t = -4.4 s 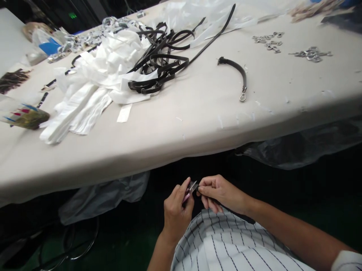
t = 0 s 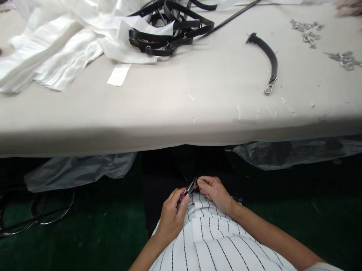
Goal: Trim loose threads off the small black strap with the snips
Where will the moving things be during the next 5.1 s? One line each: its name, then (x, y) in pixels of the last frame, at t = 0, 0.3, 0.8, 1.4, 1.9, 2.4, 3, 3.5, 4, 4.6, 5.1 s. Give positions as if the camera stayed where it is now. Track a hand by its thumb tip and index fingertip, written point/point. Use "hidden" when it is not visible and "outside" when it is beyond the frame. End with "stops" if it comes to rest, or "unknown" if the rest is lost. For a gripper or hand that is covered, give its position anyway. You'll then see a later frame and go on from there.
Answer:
purple-handled thread snips: (188, 190) (188, 191) (188, 194) (189, 196) (189, 196) (191, 197) (182, 192) (188, 196) (193, 197) (187, 192) (184, 194)
small black strap with metal buckle: (200, 181) (201, 181) (204, 184) (202, 185) (202, 187) (202, 189) (200, 191) (203, 195) (209, 199) (208, 197) (206, 197)
left hand: (188, 197)/(191, 192) (189, 198)/(191, 194) (190, 198)/(193, 194) (191, 200)/(194, 199) (190, 201)/(193, 199) (191, 202)/(195, 201) (187, 196)/(189, 191) (188, 200)/(191, 192) (191, 204)/(193, 205) (190, 196)/(190, 204) (189, 196)/(191, 198)
right hand: (198, 179)/(197, 189) (197, 181)/(196, 189) (197, 184)/(194, 188) (199, 185)/(195, 195) (198, 188)/(194, 195) (200, 190)/(195, 198) (197, 192)/(193, 201) (192, 196)/(192, 198) (194, 204)/(202, 212) (195, 200)/(193, 205) (194, 198)/(194, 204)

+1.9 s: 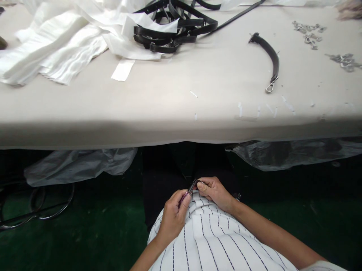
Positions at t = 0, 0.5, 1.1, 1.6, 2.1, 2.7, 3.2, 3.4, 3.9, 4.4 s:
purple-handled thread snips: (189, 191) (191, 192) (182, 187) (188, 192) (192, 193) (186, 188) (184, 189) (179, 187) (182, 197) (183, 197)
small black strap with metal buckle: (201, 182) (201, 184) (200, 186) (203, 190) (209, 194) (207, 192) (205, 192) stops
left hand: (190, 196)/(193, 195) (191, 196)/(195, 196) (186, 191)/(189, 186) (187, 195)/(190, 188) (190, 199)/(193, 201) (190, 191)/(189, 199) (188, 191)/(190, 194) (183, 190)/(185, 186) (182, 203)/(185, 196) (183, 202)/(186, 196)
right hand: (198, 183)/(194, 191) (200, 185)/(195, 193) (197, 187)/(193, 196) (191, 191)/(191, 193) (193, 199)/(201, 207) (194, 195)/(192, 200) (193, 192)/(193, 199) (194, 192)/(193, 199) (196, 189)/(192, 194) (196, 190)/(191, 193)

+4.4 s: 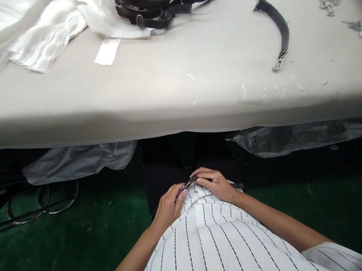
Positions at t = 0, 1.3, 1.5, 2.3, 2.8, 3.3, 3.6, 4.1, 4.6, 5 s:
purple-handled thread snips: (184, 187) (188, 189) (188, 189) (183, 187) (191, 186) (193, 184) (191, 186) (187, 184) (191, 185) (187, 184)
small black strap with metal buckle: (206, 180) (207, 183) (207, 183) (206, 185) (224, 177) (223, 178) (222, 181) stops
left hand: (185, 193)/(187, 187) (187, 194)/(190, 197) (187, 194)/(190, 196) (191, 191)/(188, 179) (191, 193)/(199, 187) (189, 194)/(196, 186) (188, 195)/(196, 189) (190, 187)/(193, 189) (191, 192)/(193, 195) (189, 189)/(193, 190)
right hand: (198, 180)/(193, 184) (198, 188)/(194, 193) (198, 189)/(195, 193) (198, 189)/(193, 192) (196, 192)/(201, 197) (194, 193)/(201, 199) (193, 196)/(199, 202) (192, 191)/(193, 197) (193, 195)/(203, 200) (194, 191)/(196, 197)

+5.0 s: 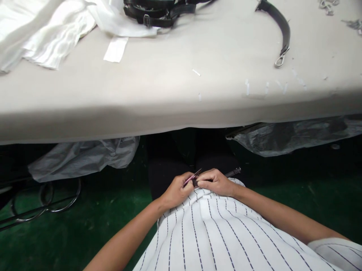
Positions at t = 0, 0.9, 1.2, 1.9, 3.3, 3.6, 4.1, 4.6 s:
purple-handled thread snips: (191, 178) (188, 179) (189, 180) (189, 182) (189, 183) (183, 182) (190, 178) (195, 179)
small black strap with metal buckle: (226, 175) (211, 173) (211, 172) (210, 174) (209, 176) (207, 176) (227, 175) (227, 171)
left hand: (193, 182)/(197, 184) (188, 182)/(192, 177) (188, 186)/(191, 180) (190, 185)/(193, 180) (191, 186)/(195, 187) (190, 186)/(188, 179) (195, 180)/(199, 176) (197, 186)/(196, 190)
right hand: (198, 184)/(200, 190) (201, 175)/(195, 178) (202, 175)/(196, 175) (200, 179)/(194, 180) (201, 183)/(193, 182) (200, 182)/(194, 183) (198, 182)/(195, 186) (200, 186)/(201, 191)

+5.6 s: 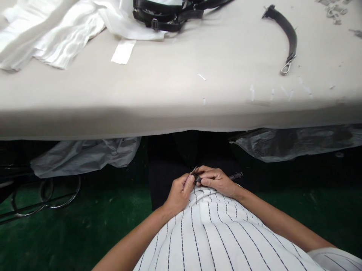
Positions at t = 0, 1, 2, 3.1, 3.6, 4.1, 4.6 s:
purple-handled thread snips: (190, 175) (190, 185) (191, 186) (188, 181) (185, 174) (187, 176) (185, 169)
small black strap with metal buckle: (215, 179) (211, 177) (211, 181) (211, 184) (210, 181) (225, 177) (215, 176)
left hand: (194, 177)/(194, 187) (190, 190)/(195, 184) (194, 188)/(197, 187) (195, 182)/(195, 177) (191, 178)/(194, 177) (193, 178)/(194, 176) (191, 172)/(194, 173)
right hand: (202, 182)/(197, 186) (205, 179)/(199, 181) (202, 185)/(196, 183) (202, 188)/(197, 189) (204, 186)/(200, 189) (195, 179)/(193, 186) (198, 174)/(198, 184)

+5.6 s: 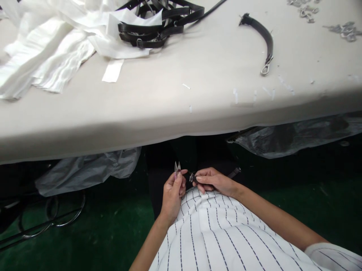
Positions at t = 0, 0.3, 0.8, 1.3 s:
purple-handled thread snips: (177, 172) (184, 172) (188, 173) (188, 171)
left hand: (183, 174)/(188, 171) (191, 175)/(193, 180) (195, 176)/(195, 178) (195, 173)/(197, 172)
right hand: (197, 177)/(194, 186) (198, 180)/(196, 185) (201, 176)/(198, 176) (200, 172)/(198, 175)

